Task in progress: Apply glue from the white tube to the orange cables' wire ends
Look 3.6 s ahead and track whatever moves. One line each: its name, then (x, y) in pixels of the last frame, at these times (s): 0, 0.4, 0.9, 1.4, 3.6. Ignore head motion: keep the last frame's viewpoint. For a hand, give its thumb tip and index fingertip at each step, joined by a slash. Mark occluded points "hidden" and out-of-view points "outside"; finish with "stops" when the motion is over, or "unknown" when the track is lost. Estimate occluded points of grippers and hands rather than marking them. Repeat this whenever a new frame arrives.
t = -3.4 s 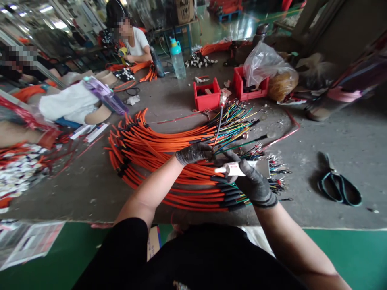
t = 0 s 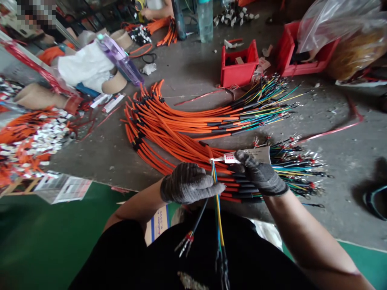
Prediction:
white glue tube: (237, 157) (232, 158) (260, 134) (272, 148) (250, 159)
orange cable with colored wire ends: (195, 143) (193, 141) (198, 132) (196, 138) hidden
left hand: (216, 187)/(223, 188) (214, 171)/(220, 165) (216, 131)/(220, 127) (210, 147)/(209, 144) (236, 142)/(238, 141)
right hand: (234, 153)/(235, 161) (231, 160)/(228, 169) (268, 130)/(249, 135) (286, 148)/(259, 141) (256, 151)/(238, 140)

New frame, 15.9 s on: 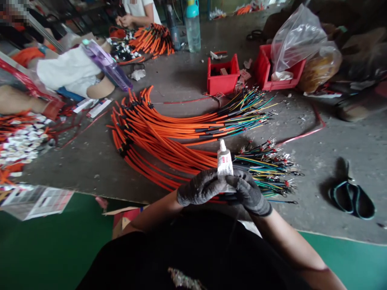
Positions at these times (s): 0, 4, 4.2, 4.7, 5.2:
white glue tube: (225, 165) (222, 176) (231, 167) (230, 157) (224, 157)
orange cable with colored wire ends: hidden (187, 144) (179, 142) (174, 145) (173, 142)
left hand: (221, 185)/(226, 182) (225, 137)/(222, 144) (220, 131)/(218, 142) (217, 171)/(224, 139) (213, 165)/(215, 139)
right hand: (223, 177)/(220, 188) (237, 161)/(222, 147) (243, 164)/(229, 153) (234, 157)/(225, 159) (231, 158)/(225, 168)

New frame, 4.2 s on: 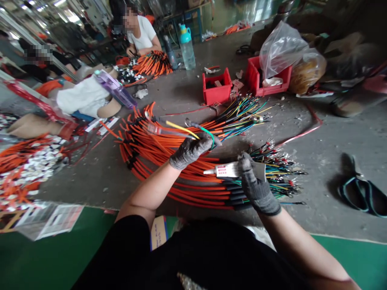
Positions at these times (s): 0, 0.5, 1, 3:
white glue tube: (231, 170) (230, 161) (224, 161) (227, 167)
left hand: (216, 137)/(216, 147) (216, 174)/(221, 144) (211, 168)/(213, 144) (214, 196)/(218, 196)
right hand: (242, 166)/(229, 157) (233, 161)/(226, 163) (230, 162)/(226, 172) (227, 162)/(231, 173)

